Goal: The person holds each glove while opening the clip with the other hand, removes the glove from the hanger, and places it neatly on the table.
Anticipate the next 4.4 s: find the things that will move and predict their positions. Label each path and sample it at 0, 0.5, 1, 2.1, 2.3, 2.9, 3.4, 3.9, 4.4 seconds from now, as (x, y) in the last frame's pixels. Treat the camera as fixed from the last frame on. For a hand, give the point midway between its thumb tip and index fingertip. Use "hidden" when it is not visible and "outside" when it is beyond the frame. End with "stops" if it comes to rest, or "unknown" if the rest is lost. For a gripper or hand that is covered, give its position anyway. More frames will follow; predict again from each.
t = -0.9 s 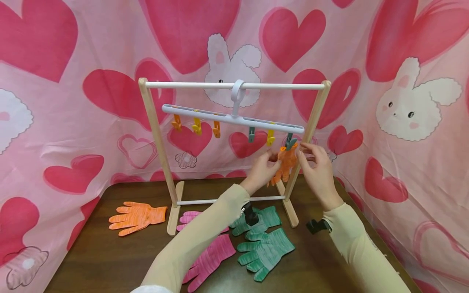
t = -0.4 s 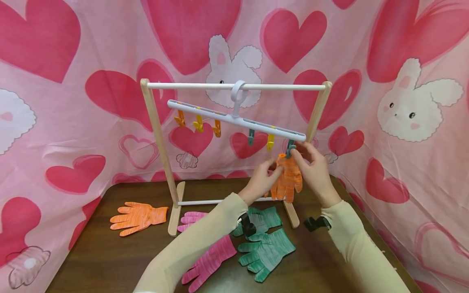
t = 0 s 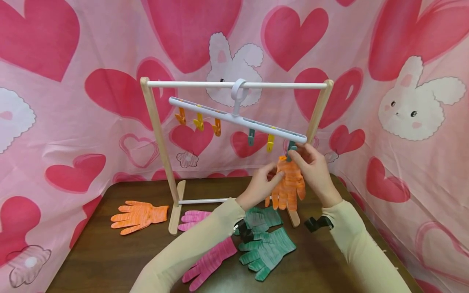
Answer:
orange knit glove: (288, 181) (288, 185) (283, 191) (255, 206) (251, 208) (232, 209) (212, 210) (191, 212) (168, 213)
left hand: (284, 176) (284, 179) (282, 181) (253, 198) (249, 200) (227, 203) (207, 203) (186, 204) (161, 206)
right hand: (291, 148) (291, 147) (293, 146) (297, 146) (298, 148) (298, 164) (295, 179) (293, 187) (289, 194)

